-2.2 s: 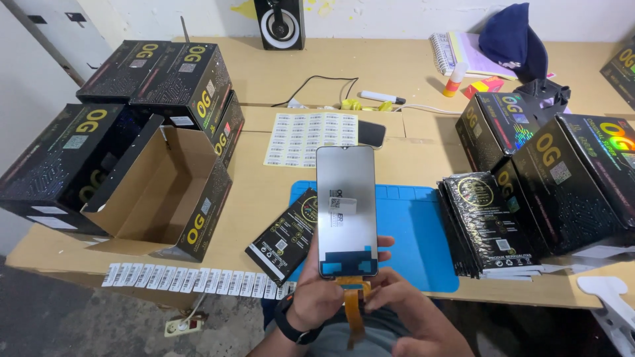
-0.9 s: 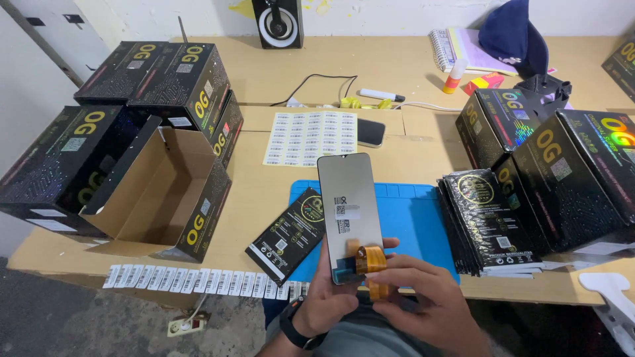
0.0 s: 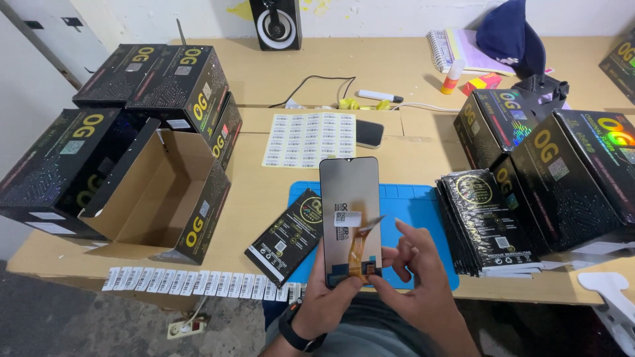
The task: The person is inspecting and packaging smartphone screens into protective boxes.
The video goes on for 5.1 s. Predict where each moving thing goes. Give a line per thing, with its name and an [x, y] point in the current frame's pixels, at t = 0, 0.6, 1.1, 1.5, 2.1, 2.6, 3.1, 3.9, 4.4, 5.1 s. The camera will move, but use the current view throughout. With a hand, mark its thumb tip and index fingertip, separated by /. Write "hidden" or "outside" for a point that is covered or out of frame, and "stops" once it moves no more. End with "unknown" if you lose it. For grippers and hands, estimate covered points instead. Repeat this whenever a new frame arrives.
smartphone screen with orange flex cable: [351, 222] [350, 220] [342, 220] [380, 227] [410, 233] [416, 240] [367, 203] [360, 197] [358, 197] [383, 210]
left hand: [359, 272]/[355, 222] [353, 268]/[338, 218] [354, 264]/[340, 216] [377, 276]/[369, 227] [380, 279]/[385, 259] [392, 287]/[394, 261] [368, 261]/[367, 241] [360, 251]/[358, 217] [363, 256]/[367, 239] [367, 267]/[369, 234]
right hand: [373, 278]/[395, 222] [355, 282]/[378, 222] [381, 274]/[392, 227] [369, 282]/[367, 234] [433, 236]/[432, 222] [463, 198]/[471, 197] [393, 292]/[390, 284] [470, 350]/[469, 344] unknown

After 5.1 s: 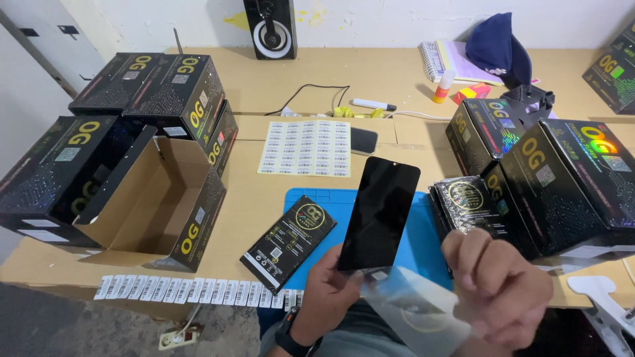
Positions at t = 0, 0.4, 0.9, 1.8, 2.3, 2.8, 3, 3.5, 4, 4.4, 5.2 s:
smartphone screen with orange flex cable: [379, 216] [379, 219] [399, 235] [397, 236] [365, 211] [361, 209] [362, 209] [367, 213] [381, 223] [399, 242] [395, 248]
left hand: [363, 273]/[365, 240] [366, 276]/[366, 242] [376, 284]/[380, 254] [373, 284]/[379, 257] [357, 262]/[357, 238] [356, 262]/[355, 233] [356, 263]/[356, 234] [366, 267]/[364, 237] [366, 273]/[367, 246] [368, 277]/[375, 254] [372, 274]/[373, 261]
right hand: [481, 334]/[473, 323] [505, 328]/[493, 323] [451, 192]/[457, 189] [428, 236]/[445, 233] [399, 239]/[400, 206] [392, 260]/[366, 247] [385, 257]/[366, 252] [392, 252]/[372, 239] [410, 249]/[390, 228] [451, 222]/[447, 215] [451, 234]/[456, 232]

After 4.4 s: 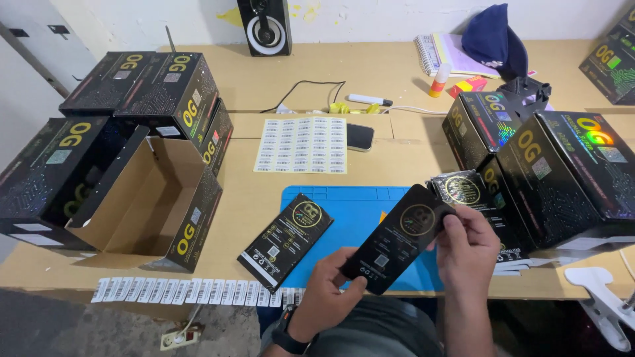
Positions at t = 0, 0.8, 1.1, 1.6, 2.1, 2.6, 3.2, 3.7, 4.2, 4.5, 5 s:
smartphone screen with orange flex cable: [397, 238] [393, 244] [391, 241] [382, 235] [385, 232] [390, 232] [380, 230] [347, 230] [272, 224] [280, 226] [348, 247]
small white barcode sticker: hidden hidden hidden hidden hidden hidden hidden hidden [340, 297] [340, 297] [400, 273]
left hand: [366, 273]/[373, 251] [370, 270]/[371, 258] [368, 268]/[369, 260] [359, 267]/[363, 258] [364, 267]/[364, 251] [367, 269]/[369, 248] [371, 268]/[361, 238] [358, 264]/[363, 228] [288, 257]/[297, 222] [294, 261]/[303, 226] [343, 281]/[360, 251]
right hand: [449, 217]/[445, 210] [449, 229]/[454, 227] [441, 242]/[435, 232] [438, 245]/[447, 205] [394, 248]/[385, 242] [409, 237]/[390, 233] [384, 249]/[371, 239] [359, 283]/[357, 234] [373, 325]/[350, 297] [370, 319]/[344, 300] [408, 278]/[426, 284]

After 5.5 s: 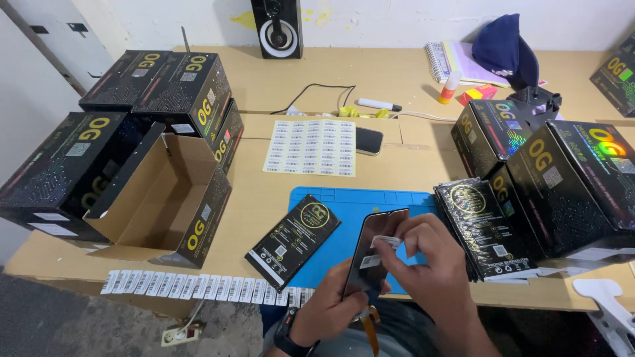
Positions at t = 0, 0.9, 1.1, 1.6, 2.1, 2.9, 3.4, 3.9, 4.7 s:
smartphone screen with orange flex cable: [373, 258] [357, 242] [382, 232] [532, 235] [506, 226] [499, 241] [477, 286] [521, 274] [508, 269]
black OG screen sleeve: [293, 241] [293, 241] [293, 241] [293, 241] [293, 241] [293, 241] [293, 241] [334, 260] [355, 276]
small white barcode sticker: [386, 243] [359, 220] [387, 208] hidden hidden hidden hidden hidden hidden
left hand: [367, 290]/[385, 266] [358, 269]/[380, 244] [389, 266]/[396, 232] [523, 289]/[500, 215] [496, 267]/[495, 226] [474, 284]/[483, 255] [348, 258]/[326, 212] [348, 286]/[344, 221] [381, 318]/[378, 234]
right hand: [382, 244]/[417, 258] [418, 342]/[416, 327] [440, 326]/[448, 300] [517, 275]/[514, 251] [540, 261]/[551, 235] [527, 317]/[466, 294] [463, 302]/[461, 294] [494, 289]/[503, 271] [475, 287]/[489, 269]

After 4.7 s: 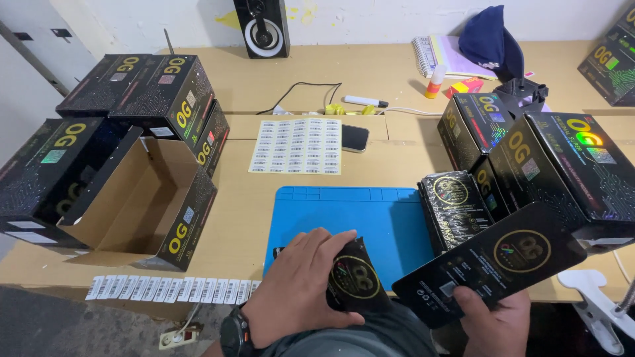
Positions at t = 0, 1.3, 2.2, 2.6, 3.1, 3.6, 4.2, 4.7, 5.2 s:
smartphone screen with orange flex cable: [490, 265] [457, 258] hidden hidden hidden hidden hidden hidden hidden
black OG screen sleeve: [335, 276] [383, 270] [469, 217] [473, 220] [475, 226] [478, 226] [421, 228] [347, 242] [341, 240]
stack of black OG screen sleeves: [454, 211] [454, 211] [454, 211] [454, 211] [513, 223] [503, 222] [446, 221] [347, 212] [327, 214]
left hand: [363, 317]/[358, 234] [418, 302]/[403, 223] [465, 225]/[442, 172] [465, 226]/[431, 176] [480, 234]/[428, 199] [486, 238]/[429, 200] [423, 245]/[404, 211] [335, 244]/[317, 189] [314, 246]/[297, 193]
right hand: [458, 283]/[473, 264] [441, 272]/[434, 232] [478, 263]/[498, 226] [502, 265]/[517, 236] [505, 273]/[511, 253] [505, 279]/[513, 258] [453, 278]/[479, 231] [351, 248]/[352, 215] [333, 252]/[334, 225]

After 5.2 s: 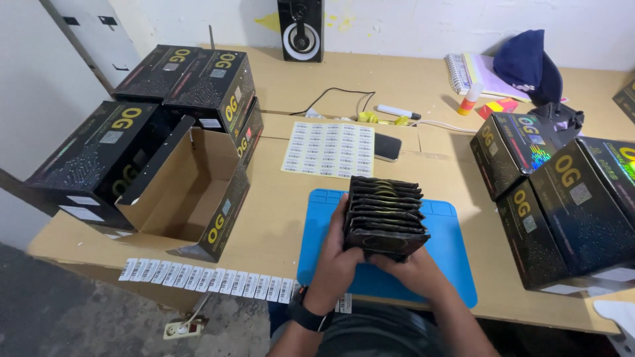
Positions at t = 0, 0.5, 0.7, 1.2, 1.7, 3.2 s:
black OG screen sleeve: [385, 244] [384, 233] [384, 235] [446, 275] [455, 264] hidden
stack of black OG screen sleeves: [384, 216] [384, 212] [386, 214] [443, 239] [458, 226] [320, 216]
open black OG cardboard box: [189, 190] [189, 190] [191, 190] [281, 201] [386, 208] [311, 216]
left hand: [361, 248]/[346, 193] [209, 246]/[113, 243] [214, 233]/[110, 229] [283, 251]/[202, 203] [372, 261]/[381, 155] [272, 254]/[273, 220]
right hand: [371, 255]/[371, 229] [375, 252]/[375, 214] [376, 247]/[378, 214] [402, 260]/[406, 231] [416, 252]/[420, 220] [397, 206]/[386, 173]

